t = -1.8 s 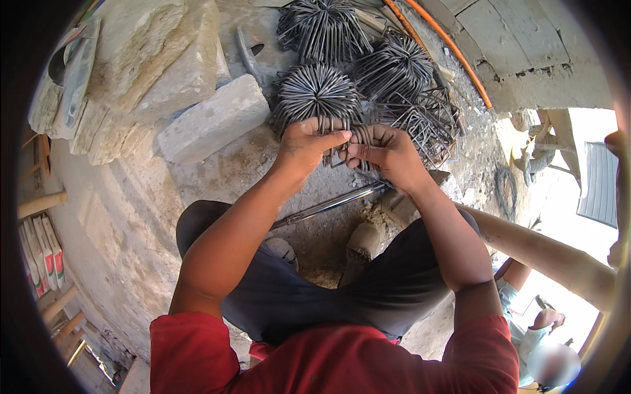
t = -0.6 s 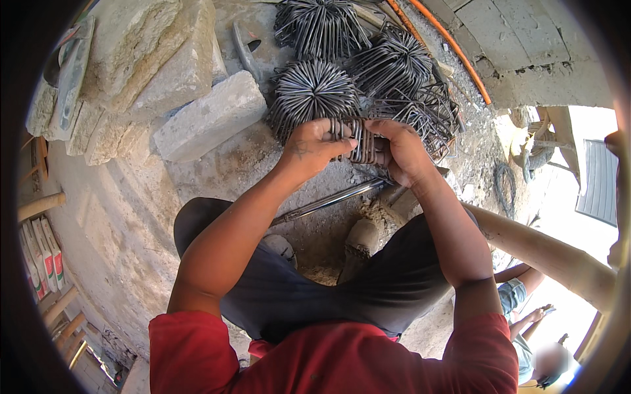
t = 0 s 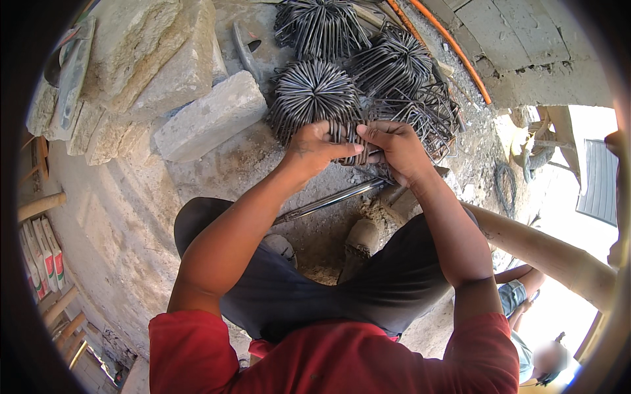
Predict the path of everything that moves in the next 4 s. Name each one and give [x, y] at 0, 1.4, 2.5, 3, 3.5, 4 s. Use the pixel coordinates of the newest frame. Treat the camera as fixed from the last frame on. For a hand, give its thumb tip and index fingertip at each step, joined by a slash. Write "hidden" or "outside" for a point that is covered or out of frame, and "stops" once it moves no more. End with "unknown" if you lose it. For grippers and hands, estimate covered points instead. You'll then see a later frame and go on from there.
bunch of rectangular rebar stirrups: [350, 142] [323, 134] [344, 143] [348, 149] [338, 134] [339, 124]
left hand: [357, 148]/[351, 137] [333, 127]/[331, 125] [349, 153]/[353, 138] [360, 154]/[353, 136] [358, 138]/[354, 126] [356, 140]/[346, 125]
right hand: [360, 129]/[355, 134] [380, 121]/[373, 121] [360, 139]/[359, 140] [353, 136]/[366, 146] [384, 161]/[390, 156] [395, 175]/[396, 174]

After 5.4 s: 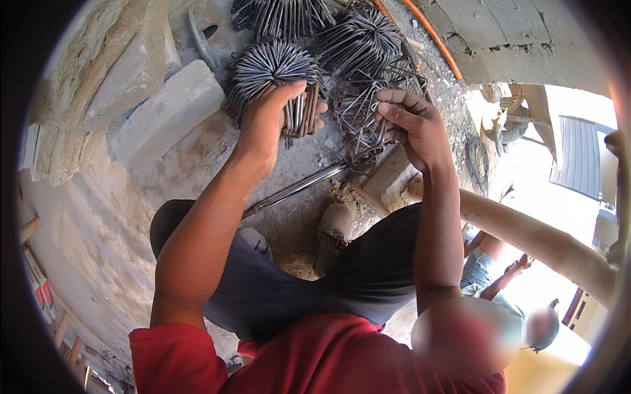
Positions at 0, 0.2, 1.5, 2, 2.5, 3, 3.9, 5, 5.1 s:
bunch of rectangular rebar stirrups: [302, 110] [304, 113] [316, 113] [323, 117] [328, 117] [336, 128] [305, 114] [291, 105] [294, 108]
dark rectangular rebar stirrup: [363, 123] [349, 114] [337, 113] hidden hidden hidden hidden hidden hidden
left hand: [295, 78]/[313, 90] [300, 83]/[318, 93] [305, 83]/[327, 91] [313, 91]/[326, 100] [314, 95]/[331, 103] [315, 98]/[341, 105] [291, 81]/[322, 89] [285, 78]/[309, 81] [289, 80]/[311, 85]
right hand: [383, 103]/[378, 96] [376, 110]/[372, 96] [334, 125]/[340, 130] [333, 128]/[348, 133] [327, 142]/[350, 132] [334, 175]/[354, 84] [372, 142]/[387, 134] [398, 123]/[393, 97] [402, 116]/[395, 96]

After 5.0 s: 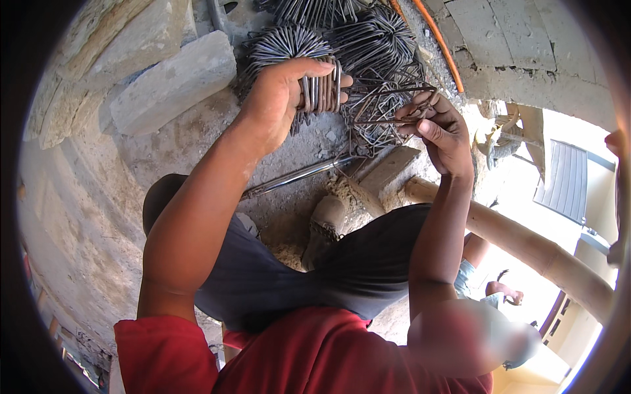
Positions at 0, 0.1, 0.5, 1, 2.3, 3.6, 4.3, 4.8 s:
bunch of rectangular rebar stirrups: [319, 89] [322, 92] [311, 97] [328, 103] [323, 96] [334, 106] [320, 97] [310, 90]
rusty rectangular rebar stirrup: [392, 105] [392, 105] [407, 64] [377, 62] [362, 65] [370, 88] [354, 83] [348, 75]
left hand: [322, 60]/[340, 69] [325, 63]/[340, 73] [322, 72]/[332, 78] [322, 57]/[343, 77] [322, 54]/[334, 73] [338, 71]/[345, 87] [323, 62]/[331, 73] [312, 52]/[323, 64]
right hand: [417, 123]/[413, 99] [423, 117]/[415, 98] [447, 118]/[447, 90] [411, 107]/[410, 89] [438, 89]/[410, 82] [411, 112]/[407, 97] [402, 109]/[392, 107] [401, 111]/[400, 108]

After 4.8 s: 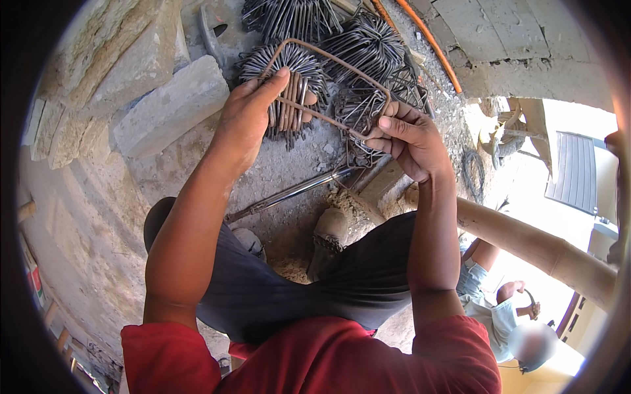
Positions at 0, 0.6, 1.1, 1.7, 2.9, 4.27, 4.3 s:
bunch of rectangular rebar stirrups: [289, 106] [295, 110] [290, 108] [300, 113] [287, 103] stops
left hand: [285, 70]/[301, 80] [293, 76]/[305, 87] [286, 69]/[303, 82] [296, 77]/[310, 89] [279, 68]/[296, 76] stops
right hand: [383, 117]/[383, 114] [381, 110]/[401, 126] [391, 98]/[392, 97] [400, 97]/[388, 99] [373, 119]/[378, 109] [381, 117]/[377, 112] [381, 118]/[375, 113]

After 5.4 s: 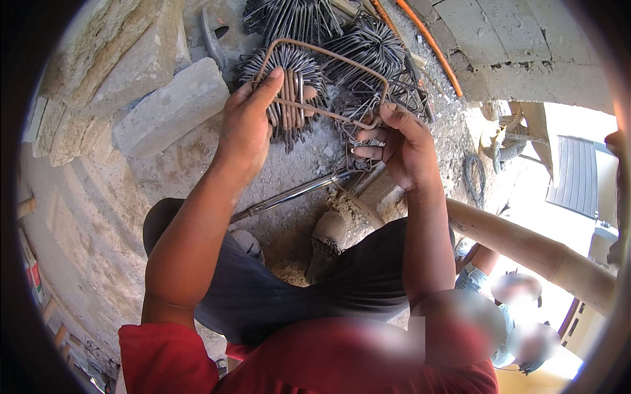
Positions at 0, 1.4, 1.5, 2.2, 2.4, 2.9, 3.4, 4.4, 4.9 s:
bunch of rectangular rebar stirrups: [289, 106] [300, 117] [303, 115] [311, 119] [315, 121] [303, 121] [301, 119] [290, 112] [292, 114]
rusty rectangular rebar stirrup: [322, 83] [318, 105] [326, 107] [327, 115] [333, 118] [323, 120] [323, 118] [315, 147] [316, 138]
left hand: [277, 69]/[295, 76] [298, 84]/[313, 91] [290, 79]/[317, 91] [281, 70]/[326, 94] [302, 81]/[333, 102] [322, 117]/[320, 111] [320, 115]/[322, 108] [316, 103]/[309, 103] [318, 112]/[315, 109]
right hand: [389, 111]/[374, 111] [327, 140]/[335, 125] [331, 137]/[339, 122] [338, 154]/[337, 137] [330, 159]/[334, 139] [329, 145]/[333, 129] [337, 135]/[335, 130] [332, 124]/[334, 114] [332, 121]/[325, 129]

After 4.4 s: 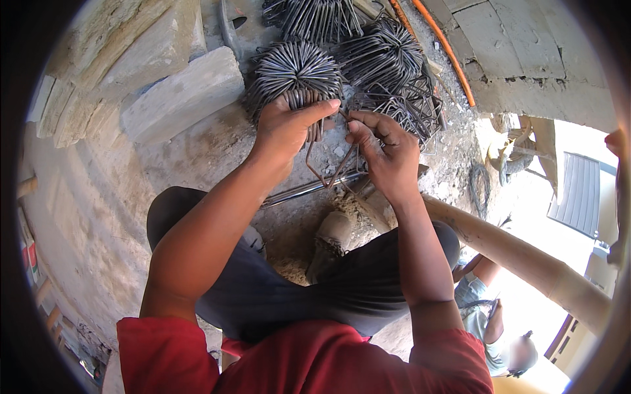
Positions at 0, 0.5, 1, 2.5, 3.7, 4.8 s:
bunch of rectangular rebar stirrups: [309, 110] [310, 112] [320, 116] [318, 107] [321, 120] [333, 130]
rusty rectangular rebar stirrup: [331, 148] [334, 139] [340, 146] [346, 136] [357, 122] [351, 130]
left hand: [336, 103]/[328, 103] [337, 113]/[334, 110] [350, 120]/[346, 118] [348, 122]/[342, 109] [320, 86]/[337, 101] [338, 118]/[348, 119]
right hand: [351, 126]/[353, 116] [351, 123]/[342, 131] [361, 121]/[351, 137] [355, 136]/[348, 131] [354, 129]/[347, 128] [358, 117]/[351, 119]

